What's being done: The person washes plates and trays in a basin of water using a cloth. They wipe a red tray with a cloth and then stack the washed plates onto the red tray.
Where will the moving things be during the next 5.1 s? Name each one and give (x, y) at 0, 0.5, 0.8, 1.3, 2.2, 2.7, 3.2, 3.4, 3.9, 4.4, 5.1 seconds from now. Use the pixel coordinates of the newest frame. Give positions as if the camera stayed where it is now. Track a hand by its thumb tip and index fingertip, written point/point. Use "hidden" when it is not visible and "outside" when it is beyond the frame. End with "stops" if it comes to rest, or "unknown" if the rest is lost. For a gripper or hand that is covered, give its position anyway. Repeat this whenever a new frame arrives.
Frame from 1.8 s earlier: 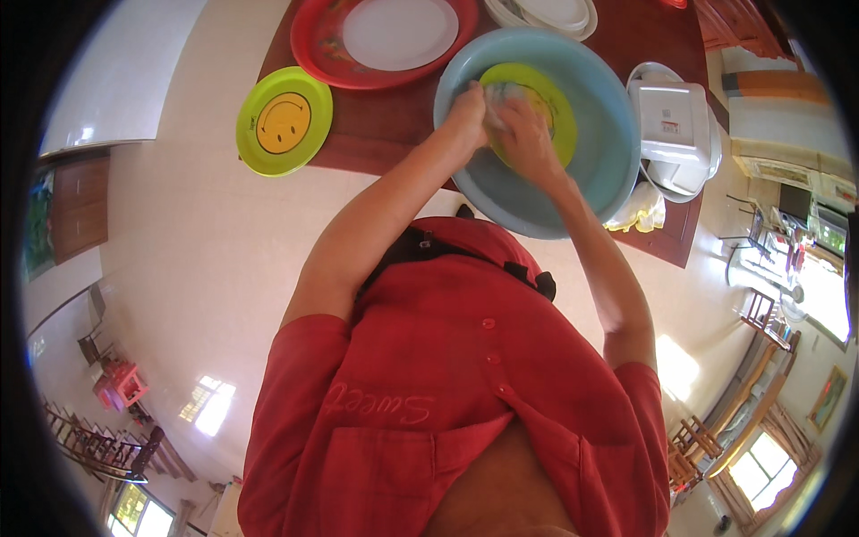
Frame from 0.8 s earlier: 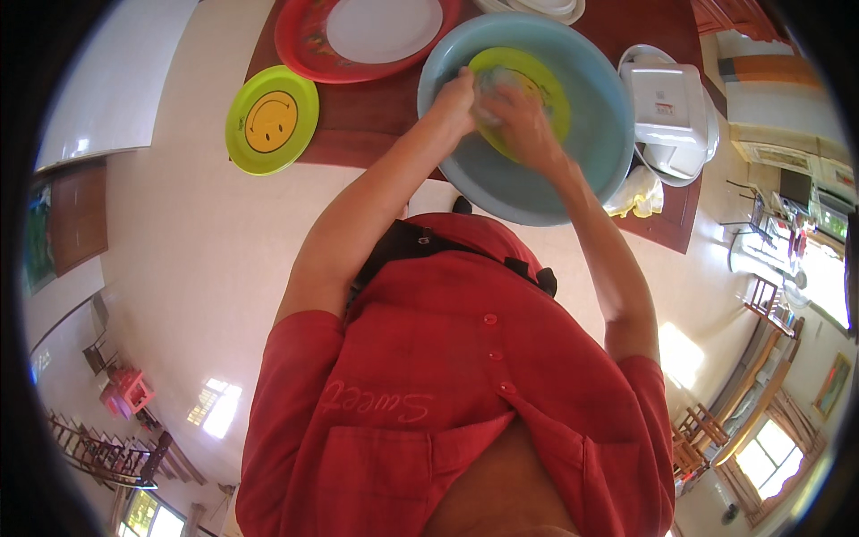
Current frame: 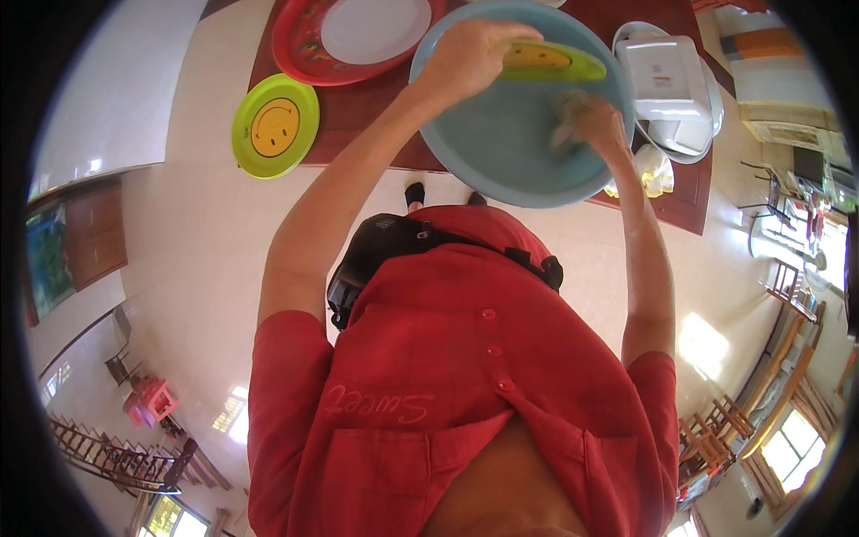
green smiley plate with white underside: (541, 60) (514, 102) (500, 93) (519, 101) (518, 104) (517, 103) (511, 104) (517, 109) (509, 74) (522, 94) (500, 57)
wet grayish dishcloth: (570, 118) (560, 87) (544, 91) (496, 94) (500, 108) (532, 67) (560, 121) stops
white cloth with yellow trim: (651, 172) (651, 172) (651, 172) (651, 172) (651, 172) (651, 172) (651, 172) (637, 170) (648, 162) (554, 16) (490, 20)
left hand: (499, 50)/(532, 36) (489, 108)/(528, 90) (473, 105)/(456, 53) (480, 83)/(491, 83) (475, 95)/(478, 86) (484, 89)/(488, 82) (502, 90)/(501, 78) (521, 98)/(509, 77) (504, 88)/(497, 46) (514, 98)/(514, 53) (407, 14)/(458, 16)
right hand: (580, 107)/(585, 106) (568, 90)/(567, 76) (551, 107)/(552, 92) (503, 117)/(499, 98) (525, 140)/(508, 113) (546, 86)/(545, 65) (583, 125)/(598, 100) (635, 152)/(670, 149) (649, 167)/(662, 155) (534, 49)/(546, 17) (438, 88)/(446, 32)

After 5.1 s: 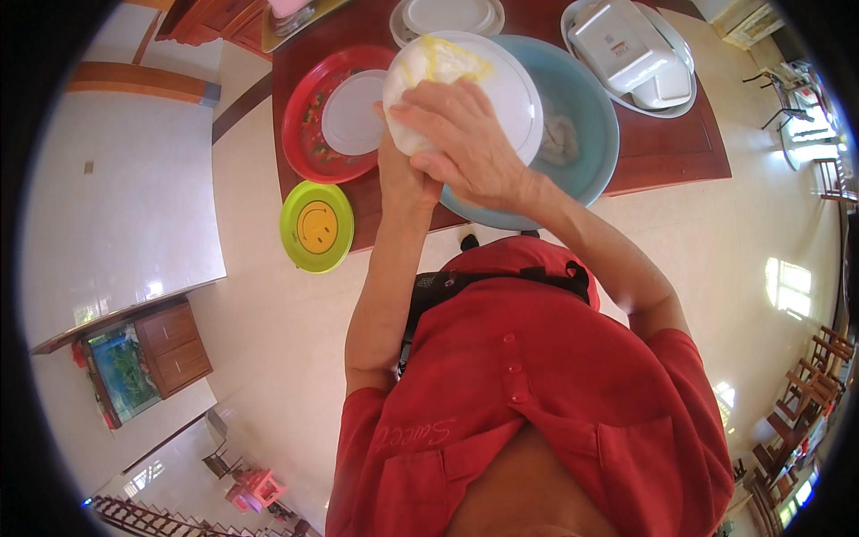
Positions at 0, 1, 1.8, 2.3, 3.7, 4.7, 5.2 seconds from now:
green smiley plate with white underside: (466, 107) (504, 126) (491, 103) (447, 93) (425, 119) (298, 246) (267, 250)
white cloth with yellow trim: (432, 89) (570, 92) (425, 96) (494, 86) (465, 70) (378, 189) (340, 224)
left hand: (375, 106)/(417, 88) (476, 176)/(512, 139) (450, 164)/(444, 109) (409, 106)/(427, 85) (325, 139)/(371, 114) (271, 283)/(273, 280) (276, 279)/(279, 274)
right hand: (421, 161)/(406, 114) (547, 57)/(543, 55) (432, 139)/(407, 118) (493, 128)/(481, 107) (460, 69)/(462, 50) (360, 165)/(363, 159) (325, 205)/(329, 198)

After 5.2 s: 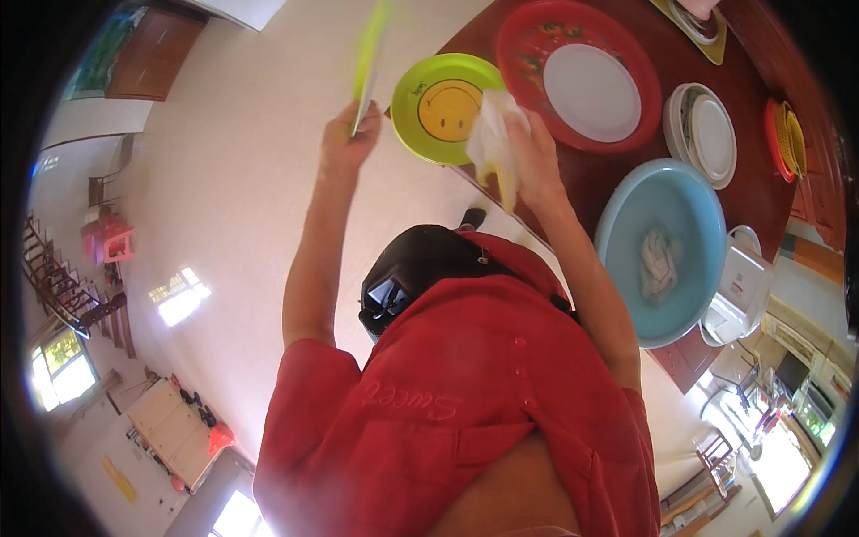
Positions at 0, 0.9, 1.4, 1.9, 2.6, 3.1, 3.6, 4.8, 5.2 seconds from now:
green smiley plate with white underside: (370, 60) (404, 64) (393, 89) (436, 107) (465, 107) stops
green smiley plate with white underside: (592, 93) (592, 93) (592, 93) (592, 93) (592, 93) (592, 93) (606, 92) (658, 247) (652, 249)
wet grayish dishcloth: (658, 263) (658, 263) (658, 263) (658, 263) (658, 263) (658, 263) (658, 263) (649, 266) (647, 209)
white cloth with yellow trim: (494, 142) (449, 107) (464, 97) (560, 125) (607, 195) (695, 332) (667, 347) (683, 346) (683, 346)
left hand: (353, 97)/(362, 96) (370, 78)/(392, 69) (343, 111)/(352, 100) (388, 107)/(388, 107) (450, 81)/(423, 78) (561, 82)/(528, 38) (567, 71)/(554, 49) (642, 208)/(639, 195) (638, 186)/(642, 193)
right hand: (508, 116)/(508, 110) (438, 122)/(440, 101) (456, 93)/(452, 83) (573, 105)/(570, 103) (630, 188)/(619, 175) (715, 348)/(714, 331) (684, 343)/(689, 350) (648, 263)/(673, 253) (632, 225)/(645, 202)

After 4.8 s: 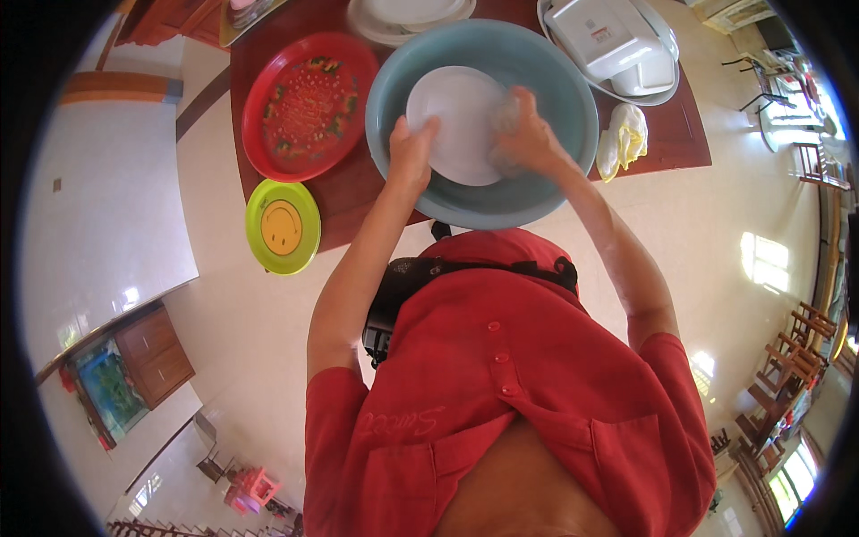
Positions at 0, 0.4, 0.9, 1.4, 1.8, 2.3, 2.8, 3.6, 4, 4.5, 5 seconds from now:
green smiley plate with white underside: (462, 125) (473, 127) (467, 128) (475, 122) (484, 124) (513, 127) (484, 131) (479, 124) (474, 117) stops
wet grayish dishcloth: (507, 132) (436, 110) (493, 102) (435, 105) (500, 85) (544, 83) (518, 112) (457, 96) (452, 139) (493, 91) (437, 125)
left hand: (432, 117)/(428, 109) (417, 107)/(436, 100) (413, 110)/(425, 104) (416, 99)/(441, 96) (461, 114)/(457, 95) (489, 160)/(500, 137) (463, 137)/(419, 93) (431, 111)/(453, 112) (419, 117)/(442, 115) (425, 113)/(448, 110) (412, 115)/(434, 112)
right hand: (498, 133)/(512, 95) (446, 134)/(426, 112) (513, 124)/(497, 104) (446, 123)/(429, 106) (511, 85)/(499, 66) (549, 71)/(536, 61) (526, 102)/(517, 91) (465, 95)/(460, 76) (475, 160)/(466, 145) (513, 106)/(508, 90) (464, 145)/(446, 133)

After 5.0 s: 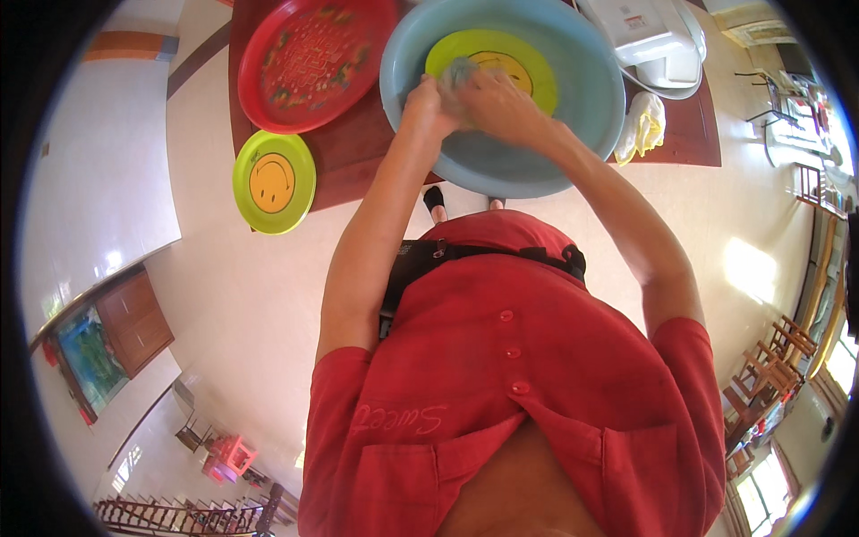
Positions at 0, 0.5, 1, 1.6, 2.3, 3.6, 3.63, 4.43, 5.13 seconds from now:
green smiley plate with white underside: (491, 82) (494, 82) (492, 79) (484, 72) (531, 42) (421, 39) (426, 38) (499, 47) (486, 61)
wet grayish dishcloth: (459, 83) (534, 68) (481, 65) (542, 66) (574, 86) stops
white cloth with yellow trim: (642, 126) (642, 126) (642, 126) (642, 126) (640, 128) (485, 23) (490, 25) (582, 39) (521, 57)
left hand: (426, 74)/(449, 74) (436, 69)/(460, 73) (428, 65)/(457, 66) (436, 64)/(441, 64) (489, 73)/(498, 37) (327, 27)/(362, 17) (328, 27)/(362, 18) (422, 40)/(377, 27) (487, 96)/(483, 58)
right hand: (480, 109)/(463, 95) (532, 87)/(531, 72) (467, 91)/(456, 76) (533, 87)/(530, 77) (626, 106)/(648, 88) (465, 49)/(470, 16) (466, 55)/(472, 22) (572, 21)/(583, 18) (508, 47)/(503, 11)

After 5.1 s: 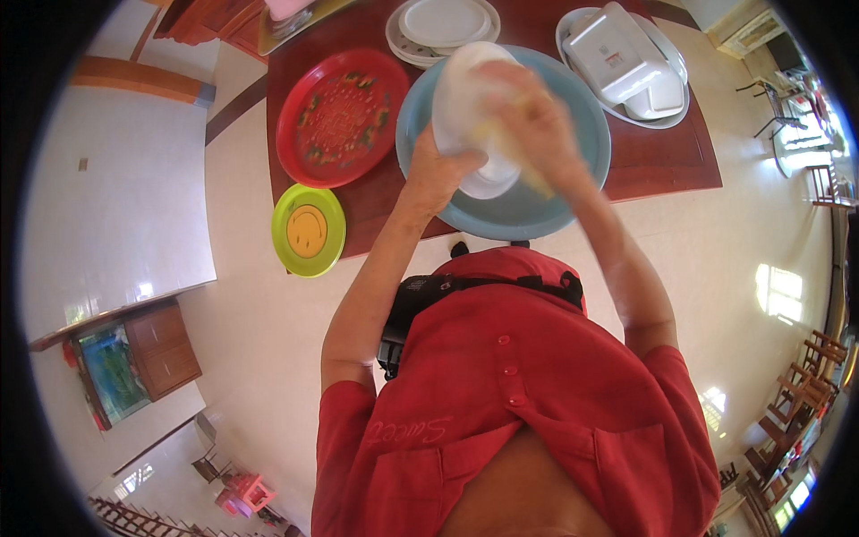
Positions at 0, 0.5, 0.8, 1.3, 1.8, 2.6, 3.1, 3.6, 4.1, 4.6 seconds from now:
green smiley plate with white underside: (479, 119) (452, 111) (447, 104) (476, 119) (455, 110) (494, 129) (501, 147) (523, 135) (273, 222) (292, 238)
white cloth with yellow trim: (494, 114) (499, 79) (474, 124) (513, 80) (476, 131) (549, 132) (515, 158) (649, 129) (638, 150) hidden
left hand: (482, 150)/(478, 117) (442, 139)/(429, 97) (400, 99)/(427, 83) (401, 109)/(442, 96) (376, 104)/(428, 88) (409, 85)/(455, 67) (462, 76)/(507, 69) (463, 57)/(505, 58) (242, 184)/(225, 185) (316, 247)/(306, 225)
right hand: (489, 106)/(483, 75) (495, 78)/(498, 51) (453, 143)/(456, 114) (512, 70)/(511, 54) (463, 156)/(456, 130) (566, 93)/(571, 76) (522, 102)/(518, 79) (662, 105)/(670, 93) (632, 146)/(636, 123) (614, 155)/(618, 125)

